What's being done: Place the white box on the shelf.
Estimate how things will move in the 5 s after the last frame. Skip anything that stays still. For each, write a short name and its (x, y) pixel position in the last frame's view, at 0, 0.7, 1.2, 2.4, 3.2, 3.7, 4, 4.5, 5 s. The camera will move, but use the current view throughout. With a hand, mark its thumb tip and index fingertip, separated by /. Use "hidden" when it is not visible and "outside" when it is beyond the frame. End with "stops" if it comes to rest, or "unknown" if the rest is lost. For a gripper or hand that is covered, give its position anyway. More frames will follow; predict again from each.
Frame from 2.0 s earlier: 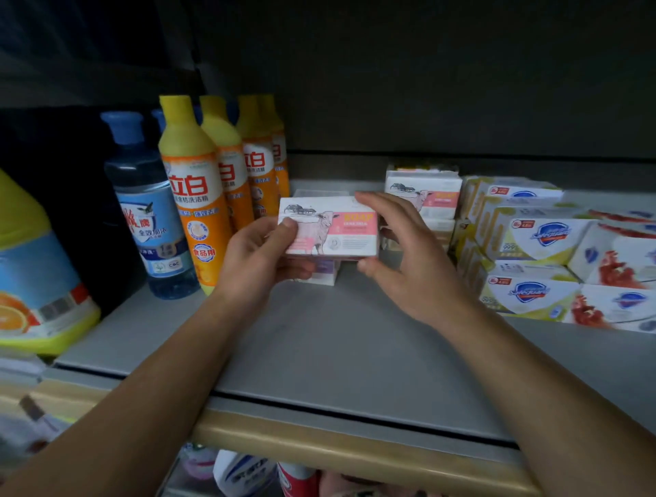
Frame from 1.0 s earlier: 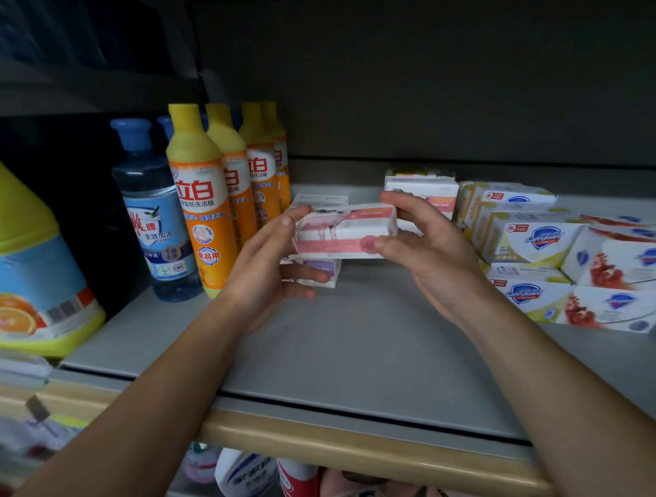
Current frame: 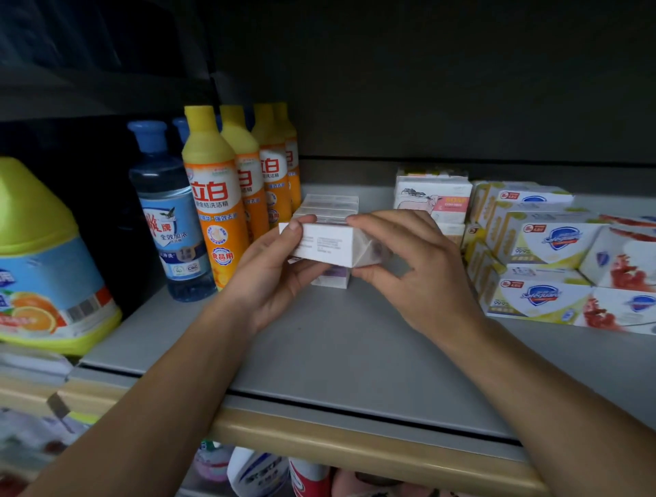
white and pink soap box: (333, 244) (365, 241) (324, 307) (326, 283) (283, 284) stops
white and pink soap box: (433, 198) (433, 198) (433, 198) (433, 198) (408, 199) (389, 207) (376, 287) (357, 319) (384, 317)
left hand: (299, 224)/(321, 223) (327, 241)/(330, 233) (291, 287)/(279, 270) (326, 280)/(316, 247) (324, 277)/(316, 244) (324, 267)/(314, 237) (382, 301)/(364, 264) (325, 282)/(333, 282) (326, 281)/(325, 322)
right hand: (354, 263)/(353, 217) (385, 243)/(397, 205) (335, 316)/(336, 272) (362, 303)/(369, 274) (416, 218)/(427, 177) (381, 219)/(403, 182) (381, 298)/(381, 241) (381, 353)/(388, 265) (432, 281)/(413, 320)

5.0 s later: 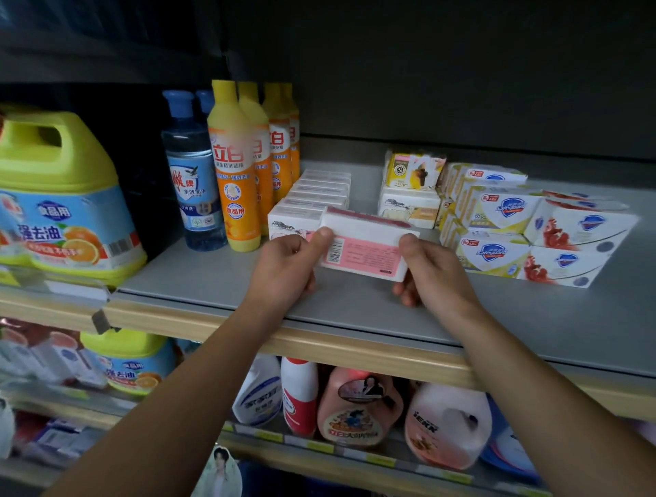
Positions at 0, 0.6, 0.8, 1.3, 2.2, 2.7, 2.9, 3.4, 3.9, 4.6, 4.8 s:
white and pink soap box: (366, 245) (354, 241) (352, 257) (355, 248) (358, 250) (362, 265) (355, 264) (334, 163) (314, 174) (321, 174) (321, 174)
left hand: (323, 226)/(320, 265) (312, 217)/(327, 241) (318, 235)/(328, 233) (321, 235)/(334, 230) (328, 247)/(335, 229) (333, 260)/(333, 242) (297, 274)/(287, 270) (301, 275)/(291, 262) (299, 274)/(291, 257) (303, 266)/(303, 243) (345, 231)/(345, 210)
right hand: (405, 231)/(389, 262) (380, 259)/(378, 227) (372, 264)/(373, 237) (373, 273)/(384, 226) (377, 266)/(391, 216) (371, 276)/(374, 236) (356, 269)/(355, 236) (333, 166)/(337, 138) (315, 169)/(317, 149) (375, 263)/(382, 246) (378, 269)/(383, 250)

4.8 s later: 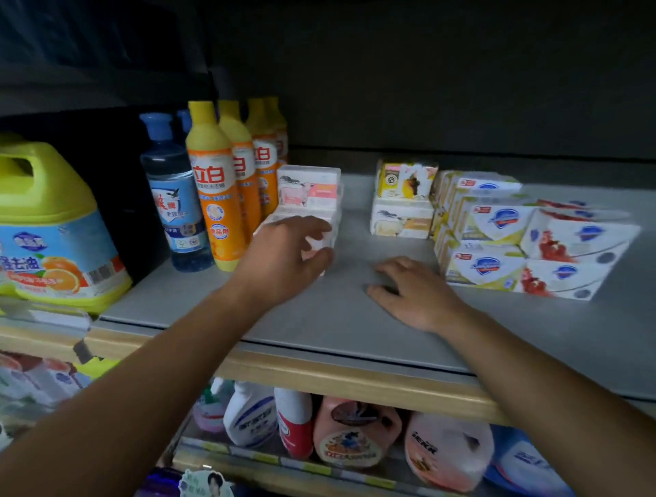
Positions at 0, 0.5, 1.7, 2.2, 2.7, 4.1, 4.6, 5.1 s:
white and yellow soap box: (401, 219) (405, 219) (361, 251) (352, 265) (370, 258) (363, 267) (360, 281) (354, 282)
left hand: (329, 250)/(330, 228) (399, 221)/(391, 197) (349, 233)/(345, 209) (328, 255)/(331, 251) (335, 244)/(334, 278) (337, 262)/(338, 249) (332, 258)/(333, 252) (282, 294)/(265, 302)
right hand: (367, 286)/(374, 265) (370, 285)/(374, 263) (365, 293)/(394, 218) (369, 291)/(373, 236) (406, 239)/(387, 265) (387, 270)/(383, 229) (382, 285)/(374, 248) (359, 281)/(360, 246)

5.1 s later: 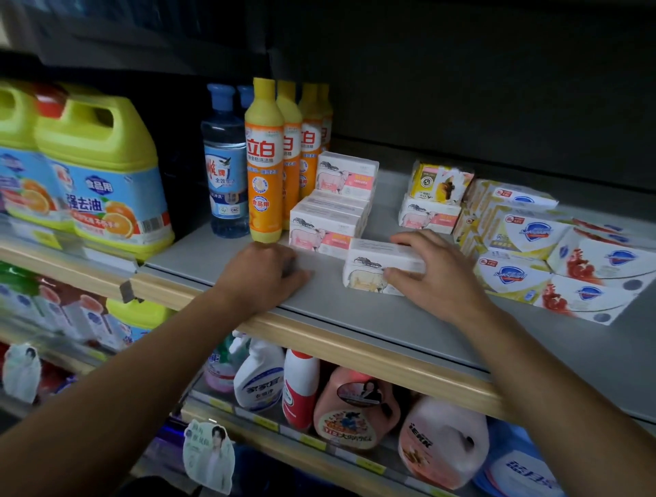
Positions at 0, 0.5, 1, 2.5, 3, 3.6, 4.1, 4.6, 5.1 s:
white and yellow soap box: (383, 268) (381, 187) (342, 181) (352, 171) stops
yellow wrapped soap packet: (440, 184) (440, 184) (440, 184) (440, 184) (440, 184) (440, 184) (452, 186) (450, 185) (399, 226)
left hand: (312, 270)/(294, 275) (312, 273)/(296, 267) (311, 270)/(303, 255) (307, 259)/(299, 244) (303, 259)/(297, 249) (368, 217)/(370, 199) (438, 193)/(431, 166) (431, 187)/(430, 158) (375, 219)/(374, 207)
right hand: (387, 269)/(392, 238) (379, 191)/(385, 161) (336, 180)/(346, 157) (352, 166)/(364, 159) (360, 173)/(373, 151) (392, 275)/(400, 257) (393, 276)/(400, 257) (391, 275)/(398, 258) (395, 273)/(427, 218)

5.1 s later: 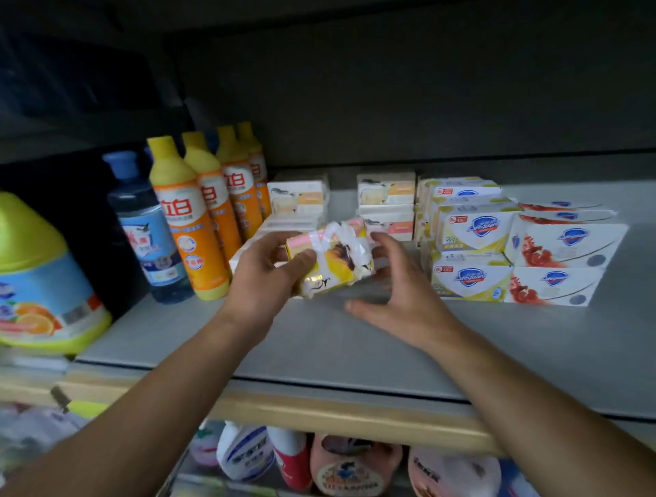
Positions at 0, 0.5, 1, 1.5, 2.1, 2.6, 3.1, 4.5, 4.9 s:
yellow wrapped soap packet: (332, 256) (337, 285) (337, 287) (349, 288) outside outside outside stops
white and pink soap box: (387, 223) (387, 223) (387, 223) (387, 223) (387, 223) (387, 223) (387, 223) (390, 225) (388, 243)
left hand: (310, 252)/(307, 239) (296, 268)/(313, 293) (300, 266)/(315, 295) (332, 300)/(324, 265) (570, 377)/(542, 335) (573, 378)/(546, 334) (527, 372)/(517, 342) (384, 236)/(364, 212) (381, 241)/(363, 225)
right hand: (345, 306)/(368, 237) (343, 295)/(346, 275) (340, 298)/(347, 273) (342, 332)/(343, 257) outside outside (646, 292)/outside (429, 308)/(436, 263) (430, 311)/(434, 259)

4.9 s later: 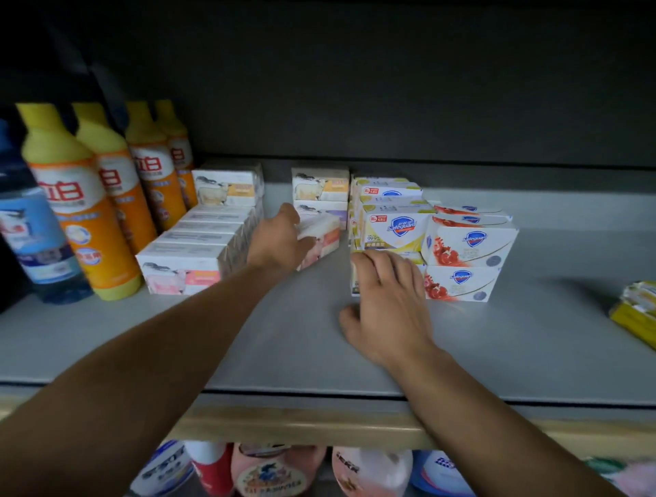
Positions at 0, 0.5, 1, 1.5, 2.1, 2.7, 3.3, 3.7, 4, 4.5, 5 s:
white and pink soap box: (318, 240) (254, 301) (242, 295) (265, 290) (253, 275) (255, 292) (260, 300) (263, 305) (257, 299) (212, 183) (215, 194)
left hand: (311, 238)/(294, 221) (227, 278)/(225, 279) (194, 265)/(217, 277) (203, 269)/(235, 308) (203, 278)/(216, 261) (216, 295)/(224, 272) (228, 300)/(229, 277) (206, 309)/(204, 280) (164, 323)/(150, 329) (165, 325)/(164, 310) (167, 323)/(165, 305)
right hand: (350, 308)/(357, 257) (304, 309)/(327, 250) (257, 326)/(261, 278) (290, 274)/(307, 319) (282, 283)/(279, 259) (285, 308)/(290, 246) (281, 312)/(283, 266) (271, 313)/(280, 265) (253, 305)/(253, 267) (210, 187)/(216, 154) (212, 190)/(214, 169)

